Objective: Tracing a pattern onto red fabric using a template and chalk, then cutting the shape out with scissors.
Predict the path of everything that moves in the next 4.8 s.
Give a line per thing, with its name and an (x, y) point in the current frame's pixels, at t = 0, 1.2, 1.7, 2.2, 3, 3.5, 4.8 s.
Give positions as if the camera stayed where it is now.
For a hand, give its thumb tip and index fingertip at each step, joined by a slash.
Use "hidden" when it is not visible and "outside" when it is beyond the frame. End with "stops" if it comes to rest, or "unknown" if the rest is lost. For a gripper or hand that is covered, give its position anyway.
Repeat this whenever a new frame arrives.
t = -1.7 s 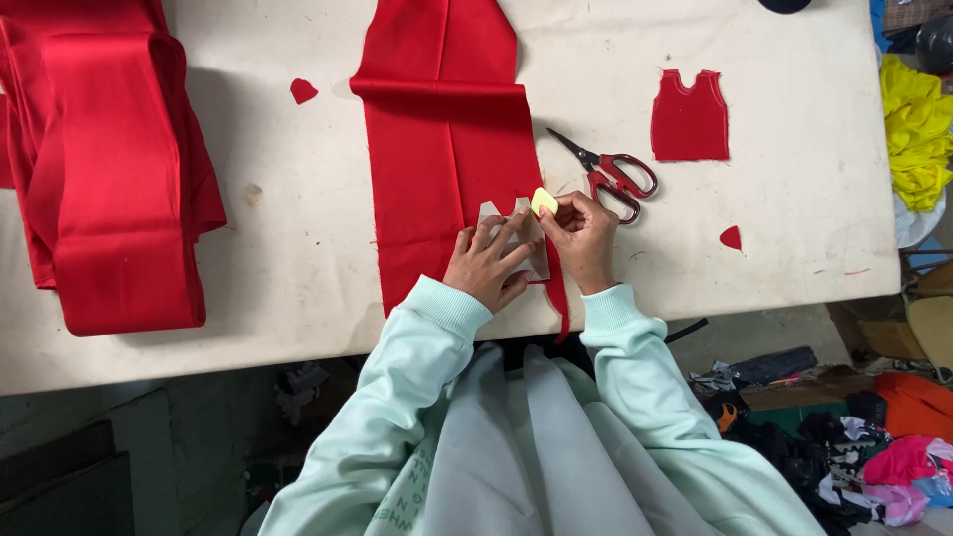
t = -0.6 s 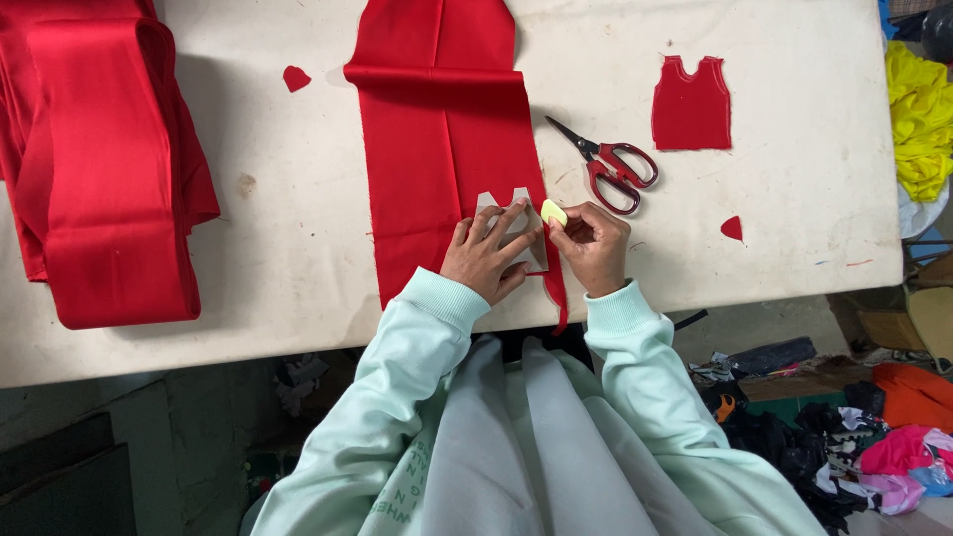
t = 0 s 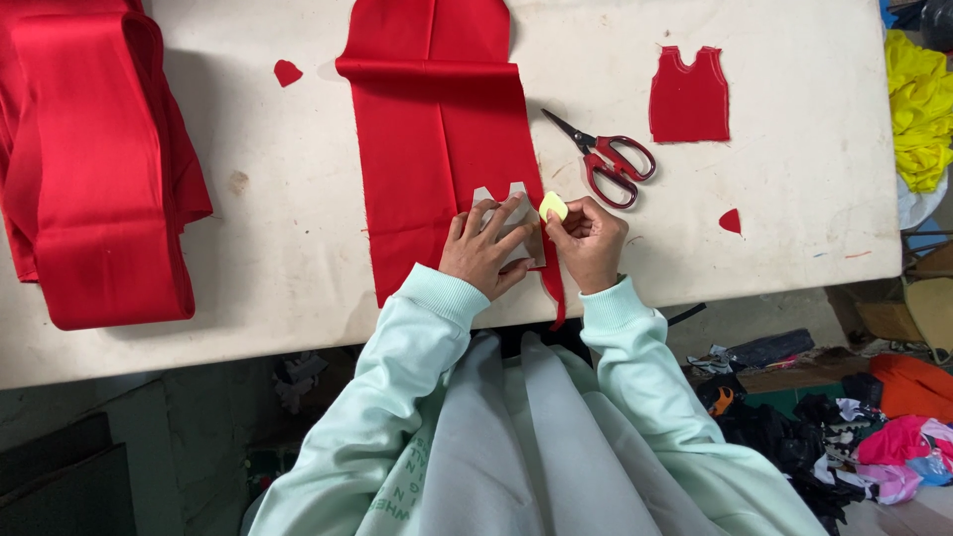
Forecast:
yellow tailor's chalk: (552, 207) (555, 246) (562, 256) (520, 168) (526, 172) (534, 170) (494, 175)
right hand: (552, 210)/(560, 211) (555, 250)/(562, 253) (558, 263)/(566, 259) (523, 168)/(525, 163) (525, 175)/(528, 170) (535, 172)/(539, 168) (493, 182)/(499, 180)

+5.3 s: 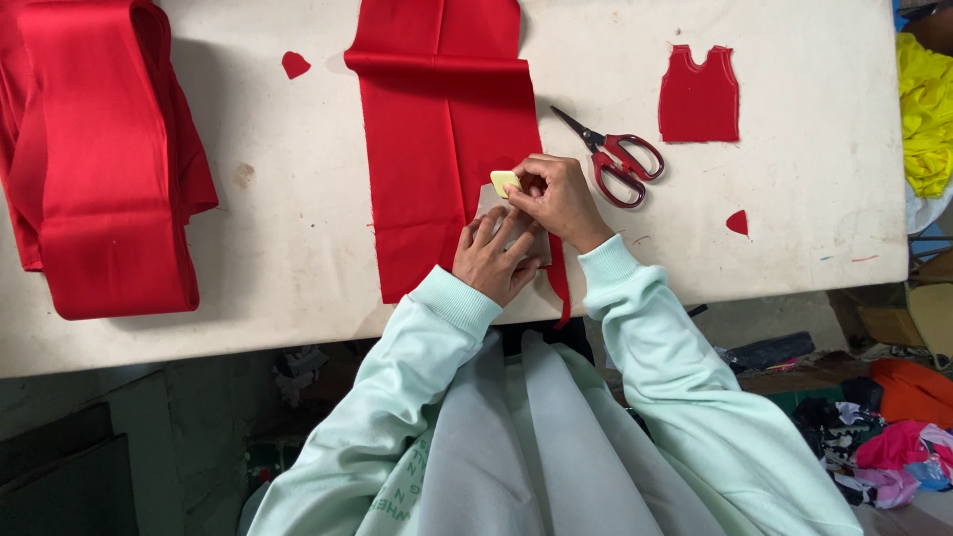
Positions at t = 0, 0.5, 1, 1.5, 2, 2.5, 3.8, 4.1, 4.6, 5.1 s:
yellow tailor's chalk: (505, 183) (507, 186) (515, 177) (533, 155) (508, 181) (501, 188) (509, 173) (509, 152) (479, 171) (483, 170)
right hand: (505, 185)/(509, 182) (511, 188)/(511, 181) (518, 181)/(516, 171) (535, 157)/(531, 154) (507, 188)/(506, 174) (506, 194)/(504, 181) (521, 175)/(516, 168) (512, 166)/(514, 153) (479, 177)/(482, 173) (487, 177)/(486, 172)

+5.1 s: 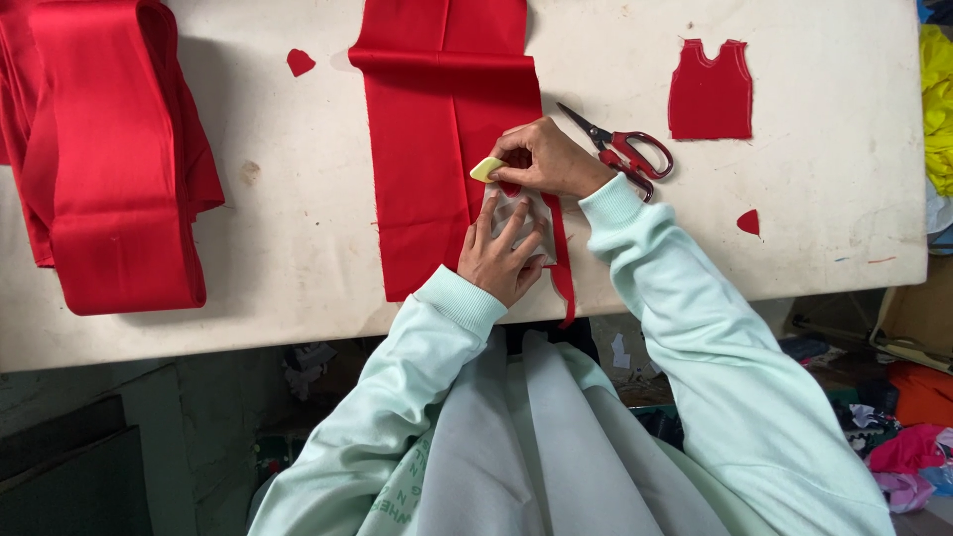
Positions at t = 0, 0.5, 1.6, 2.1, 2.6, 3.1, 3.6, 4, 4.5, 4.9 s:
yellow tailor's chalk: (487, 168) (494, 168) (465, 215) (470, 196) (471, 181) (475, 173) (534, 186) (521, 263) (517, 270) (524, 272)
left hand: (541, 255)/(545, 225) (541, 256)/(543, 222) (540, 257)/(544, 225) (541, 257)/(545, 223) (542, 257)/(545, 223) (541, 256)/(546, 222) (517, 249)/(528, 229) (502, 249)/(526, 223) stops
right hand: (491, 176)/(490, 171) (495, 176)/(494, 171) (474, 216)/(468, 209) (479, 199)/(474, 189) (483, 186)/(475, 177) (485, 178)/(478, 170) (529, 200)/(534, 189) (517, 268)/(517, 260) (510, 270)/(509, 269) (520, 273)/(516, 270)

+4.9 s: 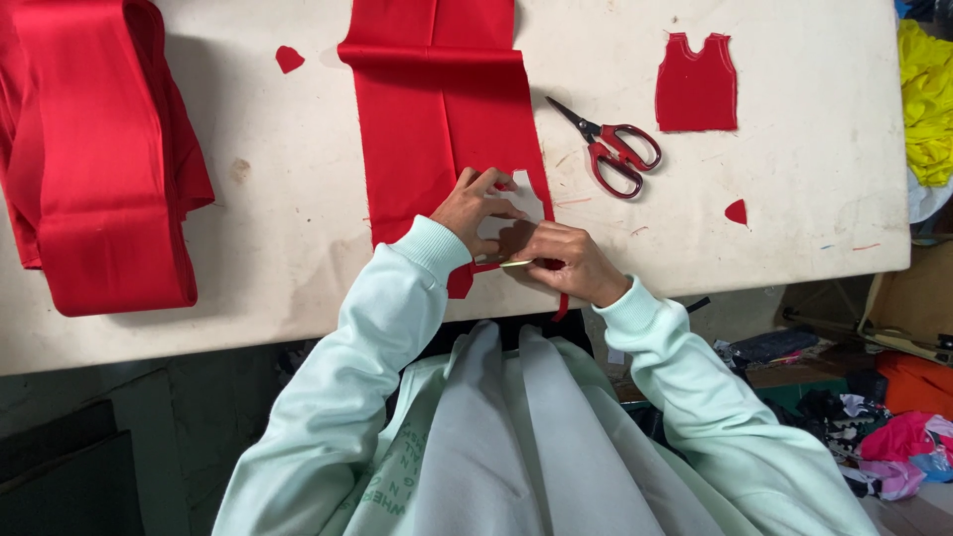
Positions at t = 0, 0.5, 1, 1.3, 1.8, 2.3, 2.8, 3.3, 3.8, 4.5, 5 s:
yellow tailor's chalk: (515, 264) (530, 260) (550, 256) (556, 255) (566, 229) (561, 239) (508, 199) (461, 251) (462, 250) (458, 215) (454, 150)
left hand: (500, 244)/(519, 216) (511, 246)/(520, 217) (521, 246)/(518, 216) (528, 248)/(515, 222) (532, 249)/(512, 225) (532, 248)/(511, 222) (530, 251)/(530, 227) (532, 258)/(536, 222) (529, 264)/(536, 225) (528, 259)/(540, 226) (501, 244)/(525, 211)
right hand: (512, 264)/(508, 262) (531, 263)/(528, 261) (547, 259)/(547, 259) (552, 259)/(553, 258) (560, 237)/(571, 229) (551, 248)/(566, 242) (509, 203)/(504, 196) (470, 249)/(460, 254) (474, 245)/(463, 252) (469, 200)/(459, 212) (458, 164)/(462, 154)

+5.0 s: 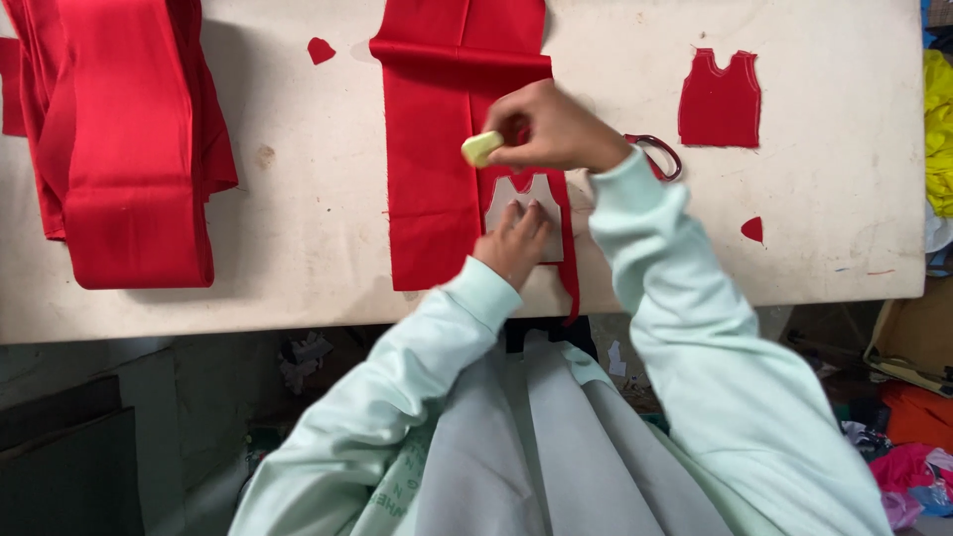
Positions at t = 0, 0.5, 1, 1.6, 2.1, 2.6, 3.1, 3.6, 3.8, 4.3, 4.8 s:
yellow tailor's chalk: (482, 147) (519, 249) (497, 248) (493, 258) (503, 258) (492, 266) (493, 265) (510, 267) (496, 274) (497, 270) (516, 270)
left hand: (517, 245)/(543, 214) (509, 224)/(525, 222) (510, 224)/(529, 222) (511, 225)/(527, 221) (510, 227)/(526, 223) (510, 238)/(526, 223) stops
right hand: (485, 161)/(490, 151) (516, 261)/(519, 238) (493, 254)/(500, 245) (489, 266)/(492, 255) (499, 267)/(503, 254) (485, 269)/(491, 262) (486, 272)/(495, 263) (510, 272)/(509, 266) (500, 274)/(499, 271) (502, 278)/(506, 271) (526, 277)/(528, 270)

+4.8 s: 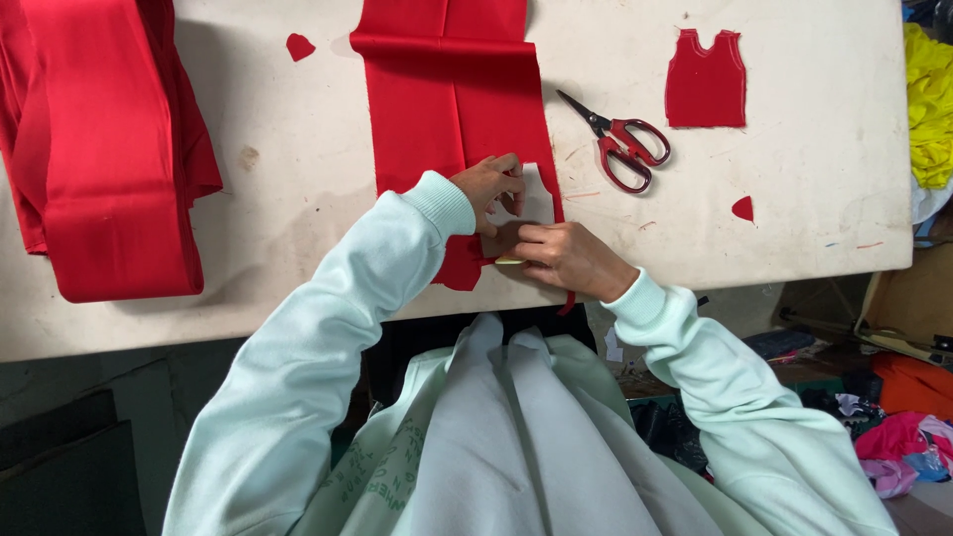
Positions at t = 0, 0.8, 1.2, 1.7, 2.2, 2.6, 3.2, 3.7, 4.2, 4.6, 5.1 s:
yellow tailor's chalk: (509, 262) (595, 185) stops
white vest-shaped template: (521, 210) (515, 187) (487, 133) (330, 167) (342, 184) (317, 189) stops
red-handled scissors: (615, 137) (615, 137) (614, 134) (616, 142) (603, 187) (602, 225) (571, 239) (560, 220) (595, 234) (604, 299) (559, 291)
long red fabric strip: (457, 130) (457, 130) (457, 130) (457, 130) (457, 130) (457, 130) (457, 130) (457, 130) (465, 131) (468, 132) (477, 126)
left hand: (495, 232)/(512, 214) (514, 239)/(505, 161) (460, 161)/(482, 140) (340, 220)/(325, 180) (418, 230)/(382, 196) (498, 276)/(494, 232) (498, 249)/(498, 245) (504, 258)/(499, 249) (532, 229)/(519, 221) (541, 218)/(529, 218) (563, 215)/(544, 231)
right hand: (519, 269)/(521, 262) (595, 192)/(611, 163) (625, 163)/(627, 134) (624, 174)/(633, 129) (590, 222)/(597, 172) (591, 240)/(582, 213) (545, 268)/(576, 226) (550, 238)/(569, 207) (554, 253)/(587, 219) (597, 308)/(572, 291) (545, 290)/(536, 285)

